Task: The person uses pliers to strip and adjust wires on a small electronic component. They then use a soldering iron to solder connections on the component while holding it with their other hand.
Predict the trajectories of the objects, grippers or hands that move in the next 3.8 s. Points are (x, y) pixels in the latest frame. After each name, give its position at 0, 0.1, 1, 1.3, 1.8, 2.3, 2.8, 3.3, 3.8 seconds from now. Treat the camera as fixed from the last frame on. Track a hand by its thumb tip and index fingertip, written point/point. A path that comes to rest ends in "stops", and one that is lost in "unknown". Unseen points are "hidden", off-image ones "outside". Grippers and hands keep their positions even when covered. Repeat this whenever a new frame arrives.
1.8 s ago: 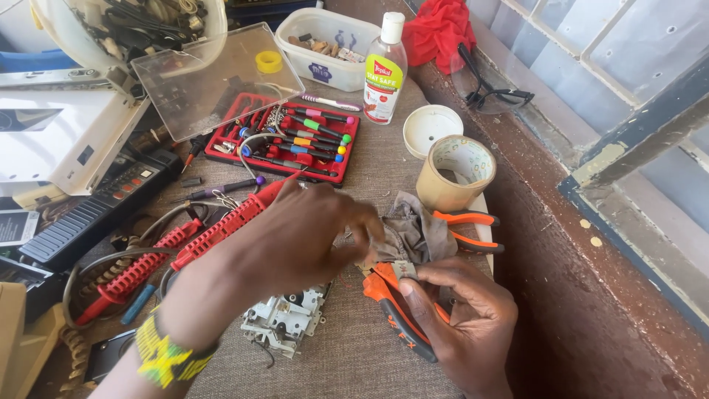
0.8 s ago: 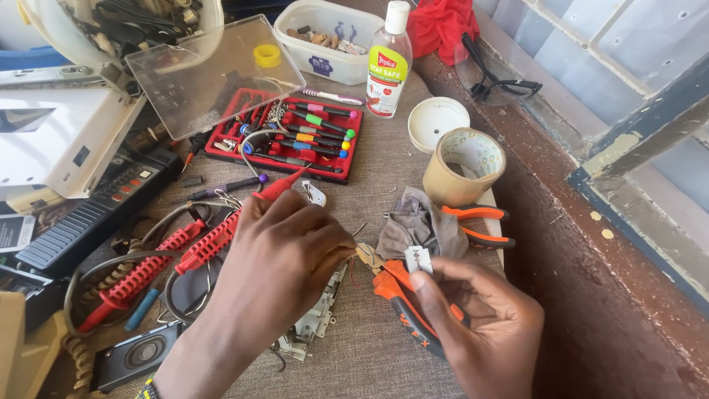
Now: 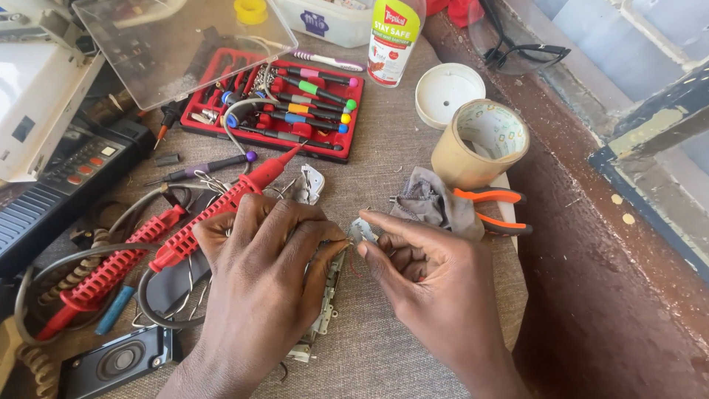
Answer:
metal cassette mechanism with motor and thin wires: (322, 305) (321, 304) (309, 312) (305, 319) (304, 320) (304, 320) (305, 316) stops
left hand: (343, 239)/(336, 239) (343, 239)/(336, 239) (336, 239)/(329, 238) (332, 240)/(325, 240) (322, 243)/(325, 237) (324, 239)/(322, 236) (326, 239)/(321, 233) (322, 238)/(321, 234) (328, 237)/(323, 230)
right hand: (361, 250)/(361, 213) (360, 251)/(359, 212) (357, 254)/(353, 216) (356, 256)/(352, 218) (351, 252)/(351, 209) stops

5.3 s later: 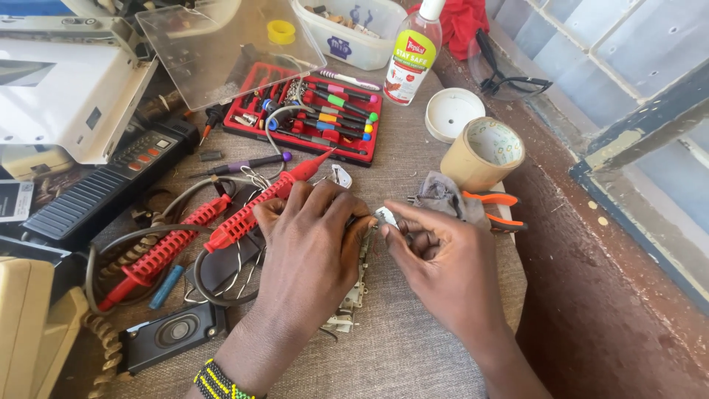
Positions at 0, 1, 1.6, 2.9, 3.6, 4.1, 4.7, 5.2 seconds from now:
razor blade: (387, 217) (386, 220) (386, 222) (383, 218) (406, 212) (408, 216) (419, 210) (433, 210)
metal cassette mechanism with motor and thin wires: (354, 283) (354, 287) (352, 289) (350, 293) (352, 282) (347, 274) (344, 274) (377, 234)
left hand: (366, 218)/(363, 222) (368, 217)/(363, 222) (367, 217)/(358, 223) (365, 218)/(356, 224) (366, 211)/(355, 215) (357, 214)/(353, 220) (353, 213)/(360, 207) (372, 253)/(378, 251)
right hand: (384, 234)/(385, 200) (387, 234)/(384, 200) (387, 236)/(385, 203) (381, 233)/(381, 199) (407, 224)/(410, 195) (409, 230)/(408, 200) (418, 223)/(420, 196) (432, 220)/(434, 193)

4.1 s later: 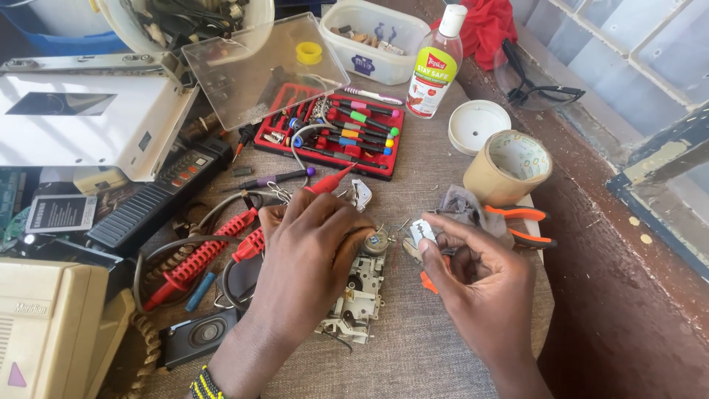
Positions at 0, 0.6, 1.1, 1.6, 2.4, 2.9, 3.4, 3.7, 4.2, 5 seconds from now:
razor blade: (422, 233) (433, 227) (447, 227) (434, 232) (380, 242) (377, 243) (372, 243) stops
metal cassette mechanism with motor and thin wires: (360, 288) (357, 288) (392, 250) (369, 289) (360, 289) (360, 290) (355, 292) stops
left hand: (371, 230)/(368, 235) (367, 229)/(374, 223) (386, 268)/(392, 267) (378, 243)/(357, 247) (359, 254)/(351, 259) (356, 255)/(347, 256) (351, 256)/(345, 258) (331, 261)/(342, 257) (323, 271)/(339, 254) (332, 264)/(338, 257)
right hand: (423, 246)/(423, 217) (431, 240)/(434, 213) (445, 237)/(448, 210) (436, 244)/(434, 217) (387, 257)/(387, 231) (385, 260)/(386, 236) (374, 259)/(382, 246) (374, 265)/(380, 248) (369, 259)/(377, 246) (370, 256)/(379, 246)

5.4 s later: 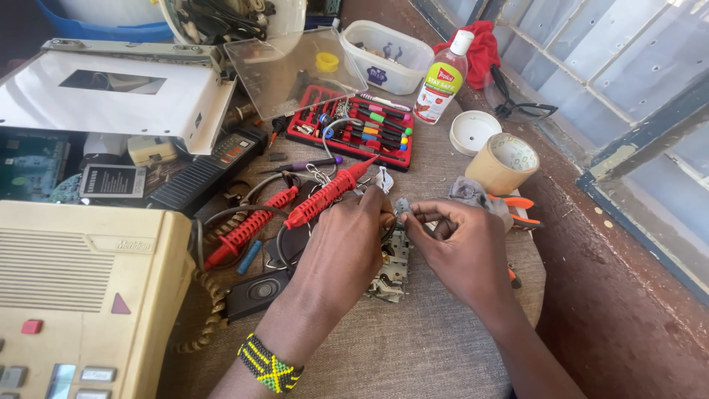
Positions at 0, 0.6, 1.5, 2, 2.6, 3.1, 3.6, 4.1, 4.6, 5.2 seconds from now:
left hand: (363, 232)/(379, 216) (361, 234)/(380, 216) (365, 230)/(378, 217) (363, 228)/(377, 215) (368, 226)/(379, 215) (389, 211)/(380, 212) (393, 208)/(381, 210) (389, 206)/(374, 208) (379, 214)/(392, 202) (387, 211)/(390, 210)

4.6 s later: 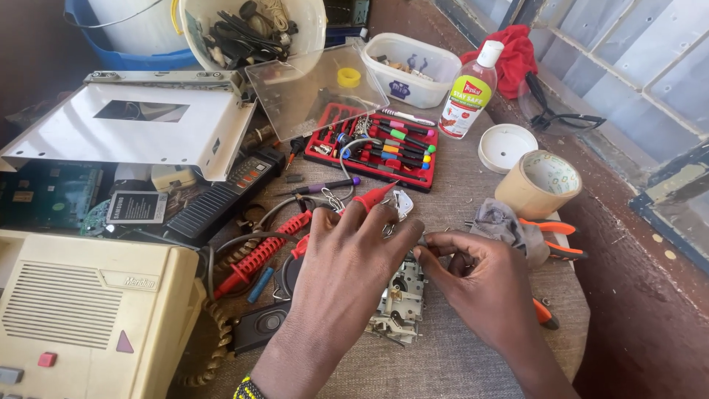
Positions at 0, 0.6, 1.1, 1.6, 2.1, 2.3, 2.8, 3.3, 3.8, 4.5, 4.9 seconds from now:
razor blade: (421, 239) hidden hidden (425, 231) (425, 235) (422, 228) (420, 239) (420, 239) (415, 230) stops
left hand: (393, 247)/(406, 235) (401, 246)/(403, 245) (405, 245)/(412, 237) (414, 246)/(409, 238) (414, 247)/(411, 247) (413, 246)/(412, 240) (405, 240)/(402, 245) (400, 245)/(401, 246) stops
right hand: (417, 252)/(421, 251) (421, 254)/(420, 250) (425, 250)/(422, 250) (422, 247)/(424, 236) (425, 251)/(425, 245) (421, 242)/(424, 234) (420, 254)/(424, 245) (419, 251)/(425, 247) (414, 241)/(420, 240) (416, 239)/(418, 236) (415, 240)/(415, 244)

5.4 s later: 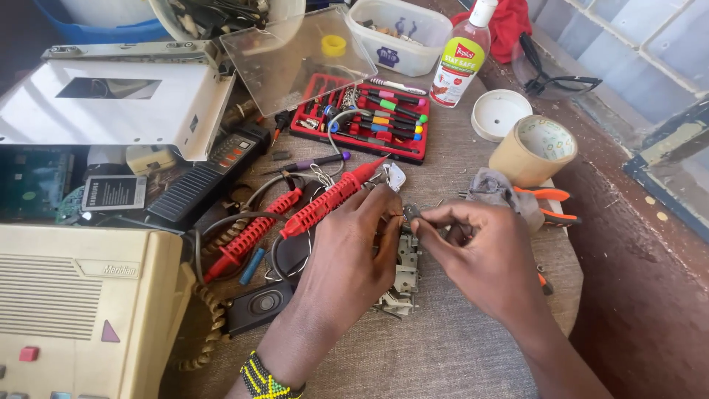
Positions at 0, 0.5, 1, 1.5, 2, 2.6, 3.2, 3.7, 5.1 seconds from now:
razor blade: (412, 212) (413, 213) (411, 203) (409, 199) (413, 213) (456, 212) (446, 227) (432, 234) (429, 235)
metal cassette mechanism with motor and thin wires: (404, 268) (405, 267) (405, 268) (406, 268) (407, 270) (412, 265) (427, 221) (412, 232) (404, 226)
left hand: (392, 218)/(393, 223) (395, 219)/(394, 224) (397, 217)/(399, 220) (397, 218)/(402, 218) (401, 217)/(402, 219) (406, 215)/(404, 214) (410, 197)/(415, 210) (397, 224)/(408, 237) (414, 227)/(422, 236)
right hand: (415, 225)/(416, 227) (416, 225)/(417, 230) (414, 215)/(415, 219) (412, 211)/(410, 215) (417, 226)/(416, 229) (459, 225)/(456, 221) (446, 230)/(452, 216) (430, 235)/(436, 230) (428, 236)/(433, 234)

